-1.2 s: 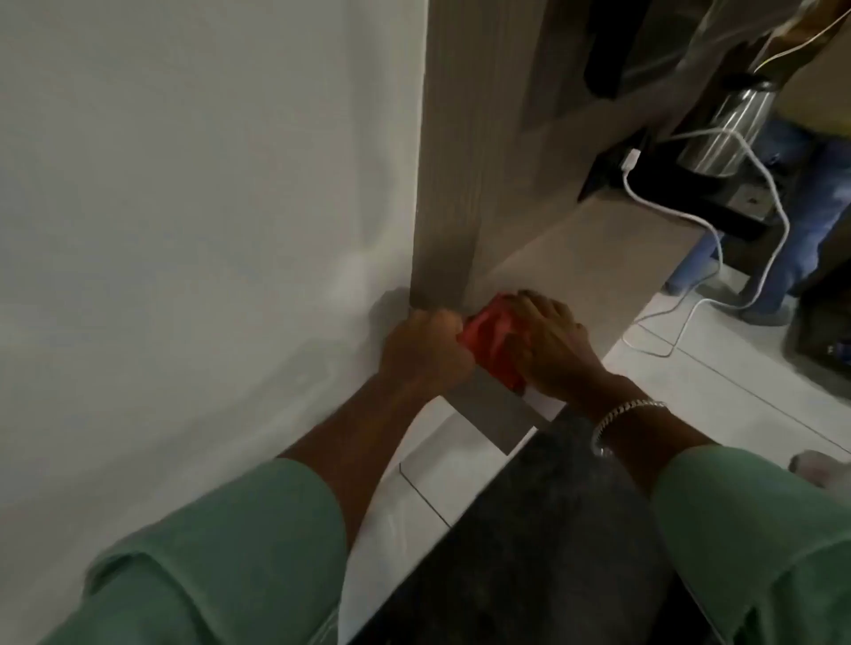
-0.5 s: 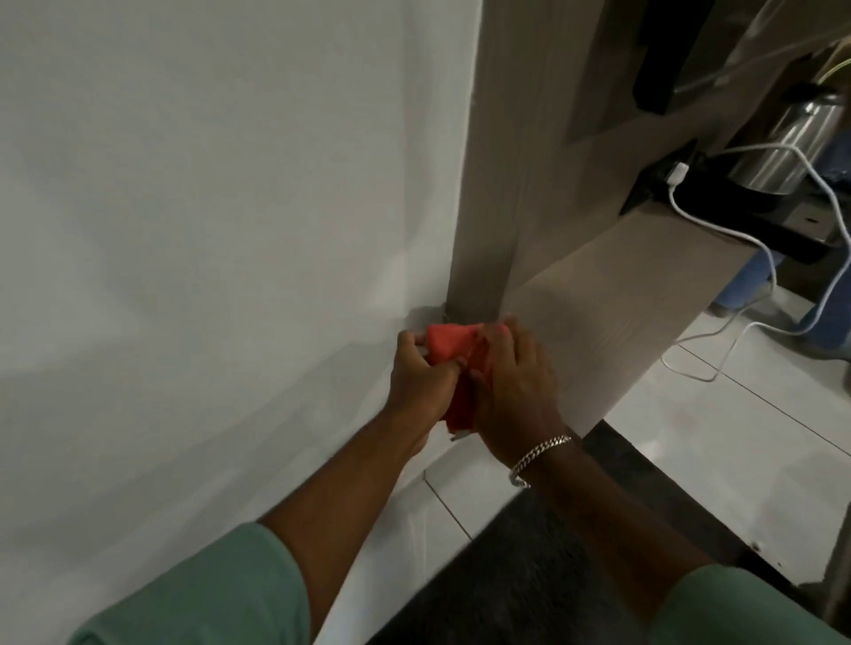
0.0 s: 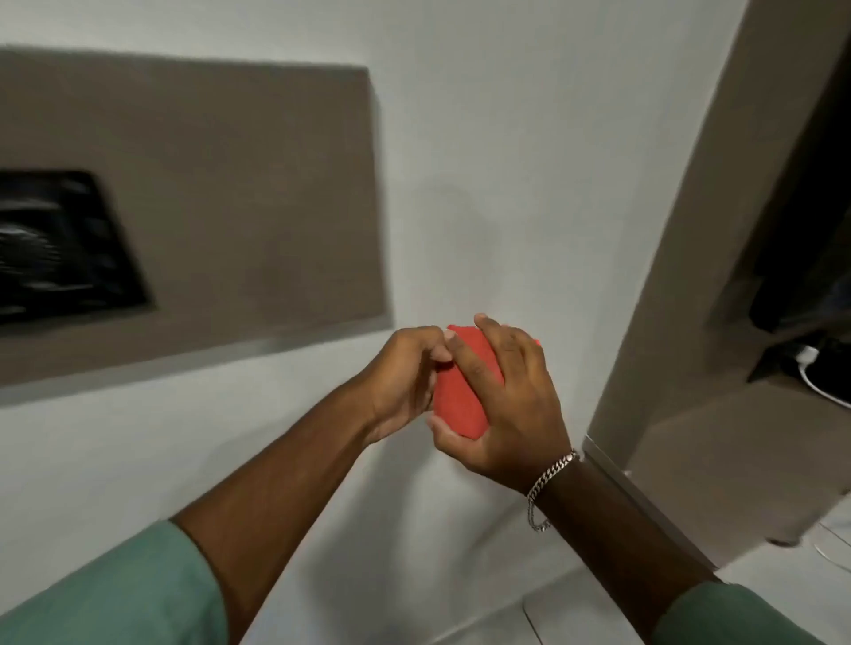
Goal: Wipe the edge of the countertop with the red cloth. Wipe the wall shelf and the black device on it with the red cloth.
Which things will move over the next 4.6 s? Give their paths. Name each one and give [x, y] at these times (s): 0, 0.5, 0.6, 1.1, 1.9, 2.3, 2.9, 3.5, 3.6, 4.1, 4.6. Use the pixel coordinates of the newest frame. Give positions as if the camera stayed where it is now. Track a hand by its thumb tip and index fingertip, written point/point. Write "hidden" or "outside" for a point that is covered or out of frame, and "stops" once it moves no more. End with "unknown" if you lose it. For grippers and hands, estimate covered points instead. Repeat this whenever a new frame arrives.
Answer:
red cloth: [465, 382] [46, 231] outside [62, 242] [37, 236] [64, 247] [36, 234] [36, 223] [60, 240] [62, 277] [202, 252]
left hand: [452, 362]/[486, 368] outside outside outside outside outside outside outside outside outside outside
right hand: [429, 417]/[448, 330] outside outside outside outside outside/[27, 166] outside outside outside [6, 266]/[110, 205] [187, 243]/[258, 205]

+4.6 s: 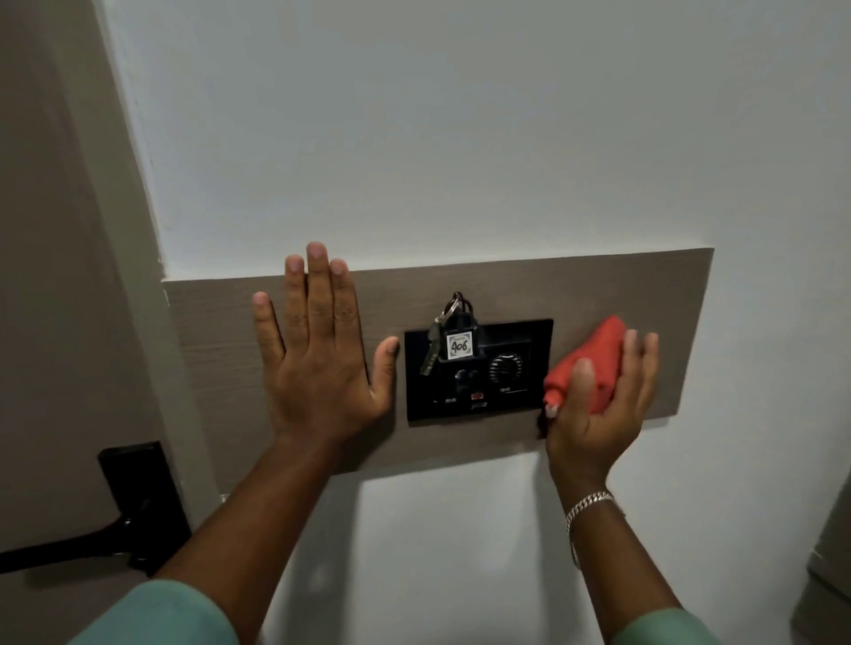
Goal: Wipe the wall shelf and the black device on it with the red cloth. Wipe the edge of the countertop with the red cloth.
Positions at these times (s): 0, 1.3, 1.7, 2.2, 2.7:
red cloth: [588, 367] [492, 391] [582, 393] outside outside
left hand: [382, 329]/[323, 257] [386, 333]/[331, 257] [582, 407]/[568, 344] outside/[841, 468] outside
right hand: [592, 363]/[629, 336] [457, 395]/[502, 336] [552, 410]/[610, 340] outside outside

